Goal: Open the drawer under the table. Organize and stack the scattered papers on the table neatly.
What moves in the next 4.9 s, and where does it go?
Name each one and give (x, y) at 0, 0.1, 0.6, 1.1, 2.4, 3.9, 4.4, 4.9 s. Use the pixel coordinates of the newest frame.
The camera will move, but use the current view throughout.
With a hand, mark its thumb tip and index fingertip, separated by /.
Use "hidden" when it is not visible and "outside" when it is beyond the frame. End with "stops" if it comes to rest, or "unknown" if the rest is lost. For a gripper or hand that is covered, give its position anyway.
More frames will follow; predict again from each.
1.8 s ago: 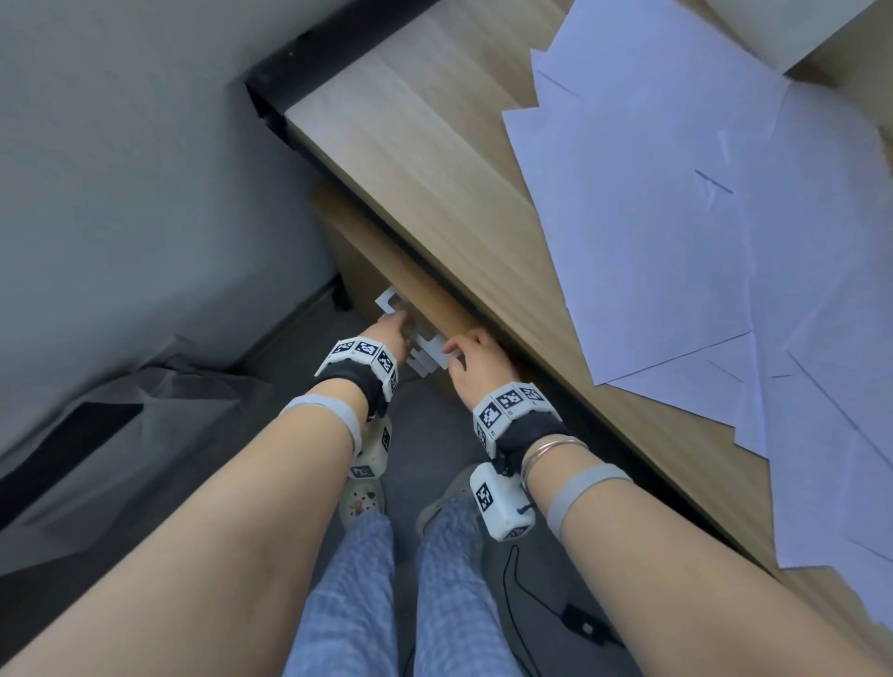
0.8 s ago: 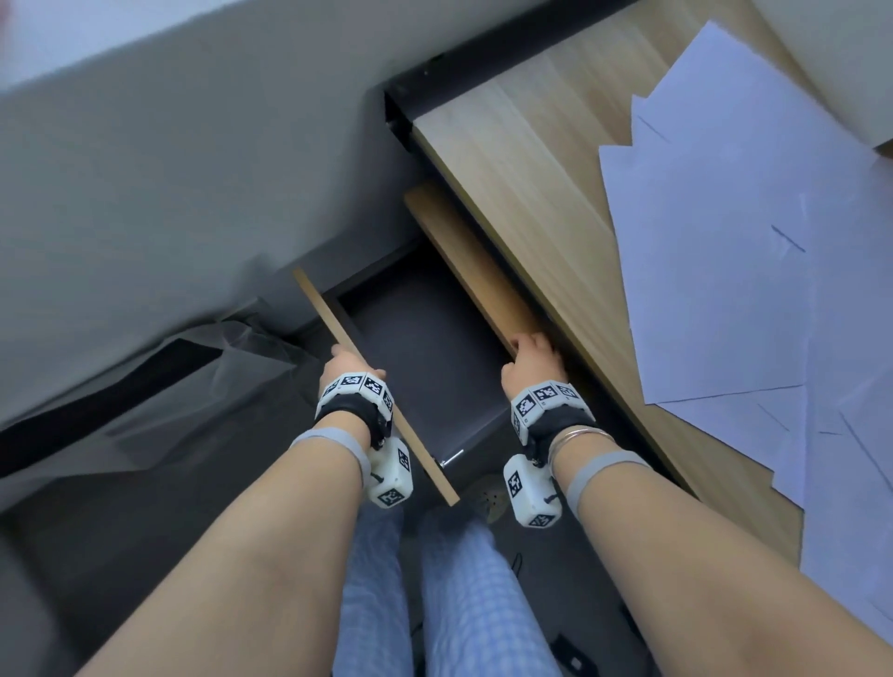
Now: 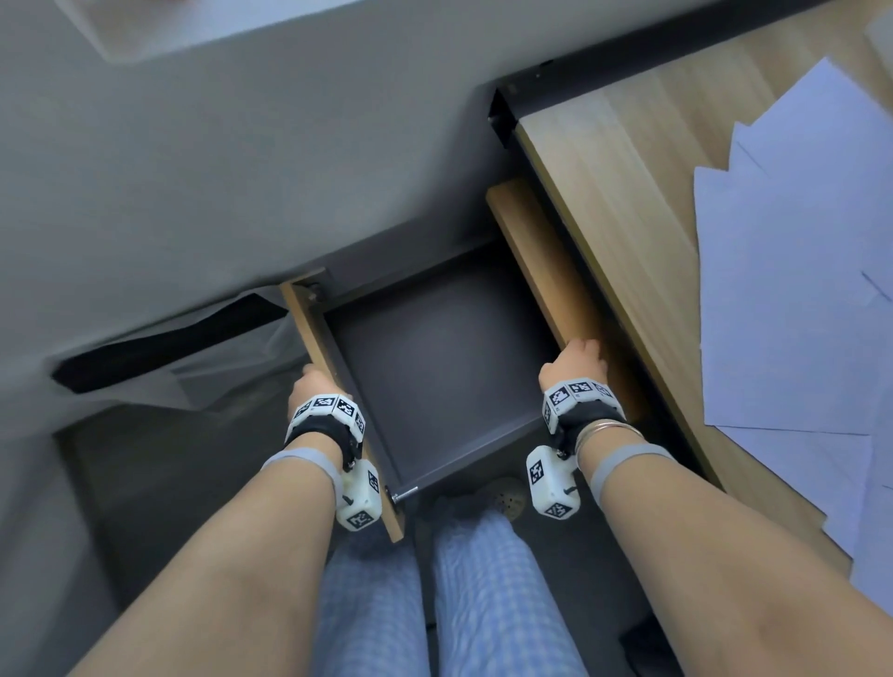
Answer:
wood-front drawer: (426, 366) (424, 368) (497, 353) (497, 353) hidden hidden hidden hidden
left hand: (343, 400)/(315, 383) (342, 401)/(314, 384) (391, 333)/(381, 316) (631, 243)/(622, 237) (860, 325)/(850, 290) outside outside outside
right hand: (563, 366)/(575, 350) (559, 368)/(573, 350) (581, 335)/(565, 337) (832, 362)/(803, 353) outside outside outside outside

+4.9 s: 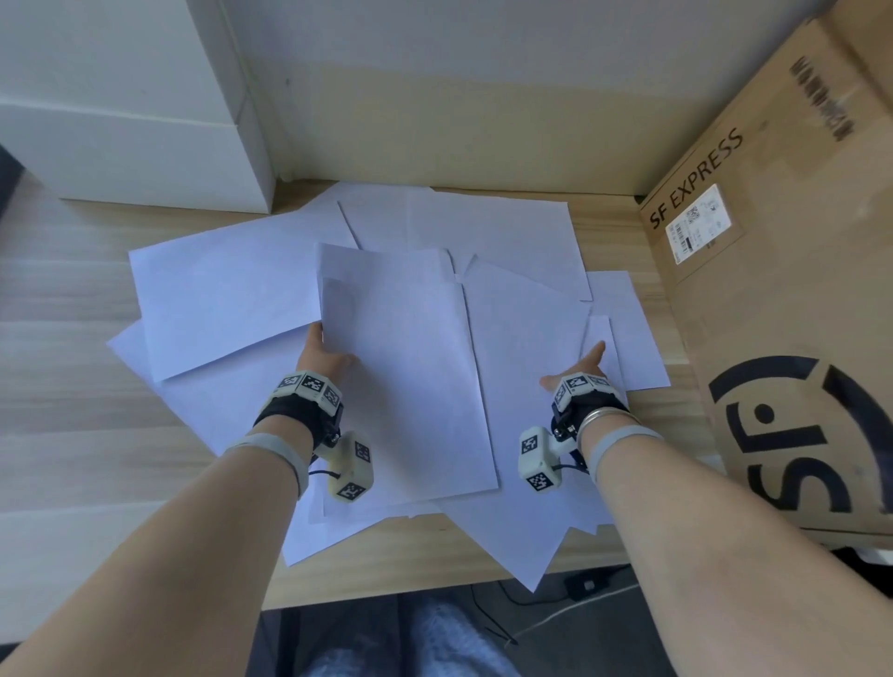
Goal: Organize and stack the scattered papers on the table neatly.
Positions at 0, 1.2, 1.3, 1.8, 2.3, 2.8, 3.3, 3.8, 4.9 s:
stack of white paper: (405, 374) (407, 385) (407, 383) (416, 371) (427, 378) (430, 375) (444, 369) (408, 373) (413, 224)
white paper sheet: (232, 293) (232, 293) (232, 293) (232, 293) (255, 279) (256, 278) (355, 325) (392, 334) hidden
white paper sheet: (523, 405) (494, 377) hidden hidden hidden hidden hidden hidden hidden
left hand: (351, 358)/(337, 328) (360, 357)/(340, 341) (365, 358)/(341, 343) (372, 358)/(355, 326) (304, 341)/(286, 292) (270, 327)/(274, 316) (389, 336)/(389, 343) (433, 351)/(440, 353) (387, 220)/(357, 174)
right hand: (548, 382)/(608, 345) (516, 365)/(512, 362) (495, 358)/(486, 368) (475, 362)/(507, 336) (494, 361)/(510, 337) (509, 362)/(514, 345) (495, 354)/(494, 337) (453, 365)/(484, 337) (479, 243)/(495, 233)

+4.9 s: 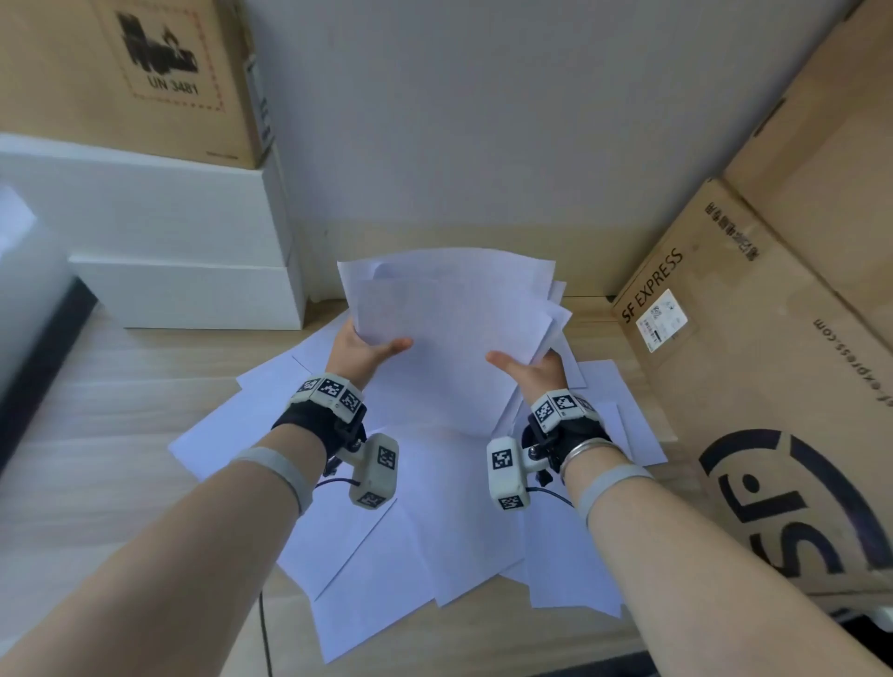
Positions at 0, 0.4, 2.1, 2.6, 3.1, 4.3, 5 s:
stack of white paper: (446, 349) (451, 339) (443, 346) (440, 416) (431, 421) (411, 424) (395, 420)
white paper sheet: (572, 523) (572, 523) (572, 523) (564, 481) (565, 482) (502, 417) hidden
left hand: (417, 340)/(392, 307) (398, 250)/(383, 257) (403, 366)/(397, 368) (395, 429)/(389, 429) (389, 436)/(379, 435) (371, 443)/(360, 439) (356, 437)/(342, 404)
right hand: (489, 352)/(500, 343) (485, 340)/(493, 333) (478, 376)/(485, 375) (585, 469)/(603, 454) (600, 476)/(625, 466) (513, 412)/(511, 414) (494, 390)/(489, 374)

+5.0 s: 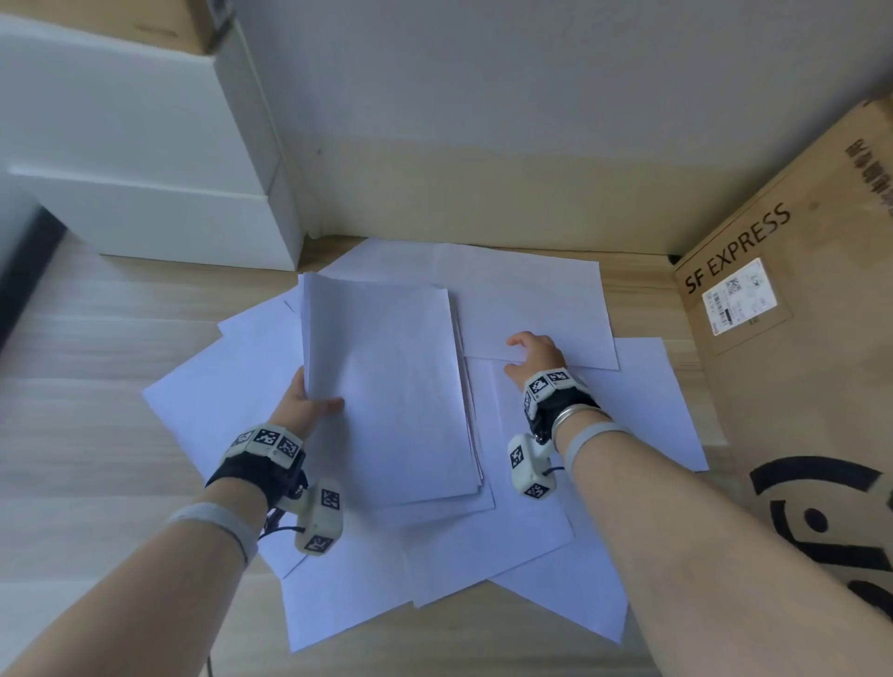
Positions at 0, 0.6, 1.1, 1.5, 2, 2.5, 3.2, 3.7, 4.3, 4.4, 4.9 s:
stack of white paper: (391, 391) (394, 390) (401, 389) (402, 388) (427, 384) (442, 380) (444, 377) (438, 390) (418, 407) (419, 407) (403, 414)
white paper sheet: (523, 300) (518, 303) (522, 302) (523, 300) (570, 353) (569, 396) (572, 414) (579, 428) (579, 424) (580, 418) (509, 395)
left hand: (344, 408)/(332, 367) (352, 399)/(331, 359) (363, 400)/(341, 360) (361, 397)/(341, 356) (380, 389)/(376, 356) (405, 386)/(398, 348) (400, 383)/(402, 369) (393, 395)/(396, 382) (370, 425)/(366, 398) (369, 425)/(365, 394) (365, 416)/(361, 399)
right hand: (512, 366)/(508, 345) (489, 363)/(495, 319) (491, 359)/(503, 325) (521, 353)/(503, 323) (595, 404)/(578, 398) (602, 409)/(581, 396) (582, 374)/(569, 332) (587, 399)/(588, 360) (634, 372)/(628, 360) (651, 367)/(647, 356) (582, 375)/(579, 371)

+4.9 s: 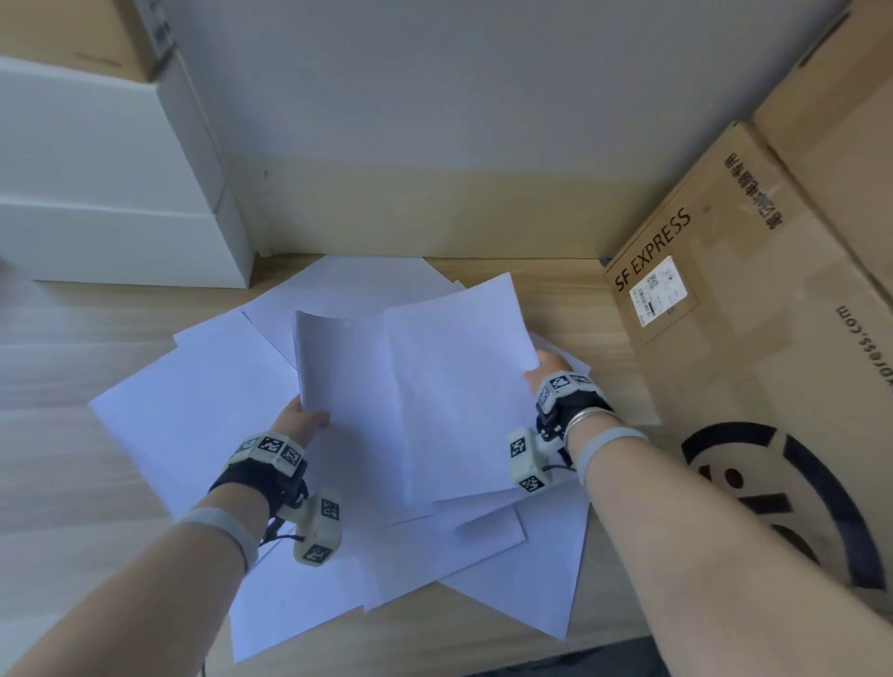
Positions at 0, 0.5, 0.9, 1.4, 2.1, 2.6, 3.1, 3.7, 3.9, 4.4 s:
stack of white paper: (363, 419) (374, 426) (358, 439) (374, 449) (388, 456) (390, 452) (405, 449) (392, 444) (370, 429) (236, 440)
white paper sheet: (433, 551) (433, 551) (446, 470) (496, 452) (521, 465) (558, 433) (448, 436) hidden hidden hidden
white paper sheet: (195, 405) (195, 405) (195, 405) (195, 405) (195, 405) (195, 405) (195, 405) (195, 405) (195, 405) (260, 381)
left hand: (325, 423)/(321, 408) (333, 425)/(324, 408) (312, 434)/(304, 416) (330, 442)/(325, 419) (345, 448)/(341, 427) (346, 447)/(339, 427) (351, 430)/(341, 424) (348, 439)/(339, 417) (314, 426)/(307, 401) (166, 457)/(152, 435)
right hand: (527, 368)/(525, 365) (431, 399)/(441, 395) (454, 444)/(474, 402) (521, 471)/(526, 486) (585, 469)/(594, 434) (638, 432)/(617, 434) (512, 430)/(510, 424) (447, 424)/(468, 416) (459, 398)/(455, 401) (359, 398)/(344, 386)

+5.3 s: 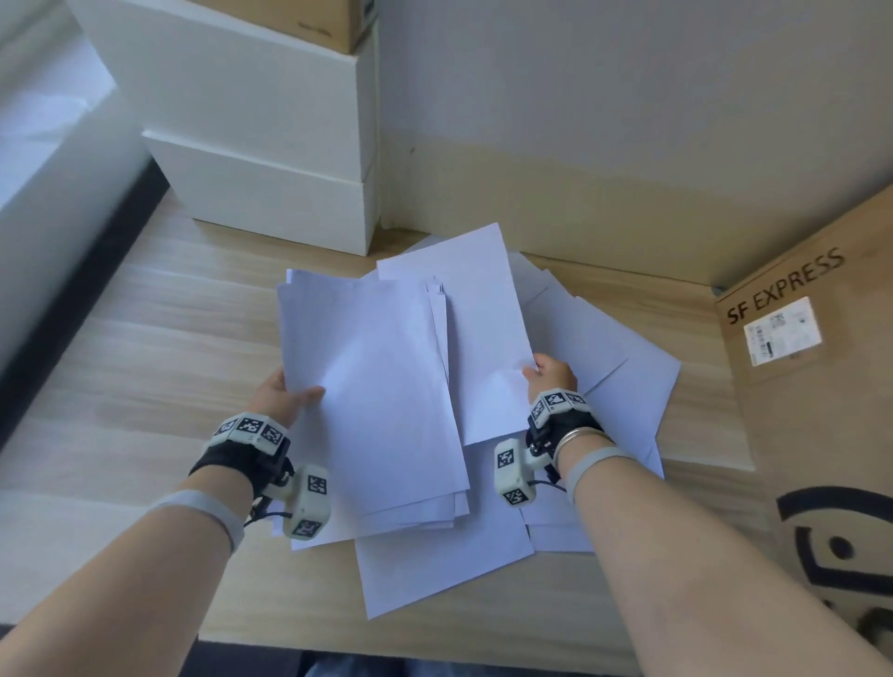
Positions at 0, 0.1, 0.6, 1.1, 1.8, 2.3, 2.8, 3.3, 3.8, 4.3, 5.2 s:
stack of white paper: (373, 398) (379, 396) (383, 414) (391, 409) (356, 391) (381, 373) (402, 365) (407, 366) (409, 374) (424, 382) (434, 399)
white paper sheet: (472, 328) (499, 328) (496, 351) (398, 393) hidden hidden hidden hidden hidden hidden hidden
white paper sheet: (469, 283) (469, 283) (469, 283) (469, 283) (469, 283) (469, 283) (469, 283) (493, 265) (497, 271) (560, 344) (583, 379)
left hand: (320, 394)/(310, 374) (327, 394)/(319, 375) (346, 399)/(336, 378) (354, 397)/(336, 384) (310, 388)/(292, 378) (338, 369)/(325, 358) (368, 357)/(350, 351) (371, 358)/(355, 348) (369, 368)/(352, 358) (390, 373)/(374, 361) (396, 386)/(385, 373)
right hand: (530, 372)/(527, 375) (561, 372)/(556, 375) (570, 380)/(563, 376) (460, 402)/(477, 406) (444, 353)/(474, 312) (506, 306)/(535, 291) (510, 294)/(548, 277) (513, 297)/(540, 279) (525, 293)/(537, 290) (597, 349)/(613, 340) (594, 393)/(596, 398)

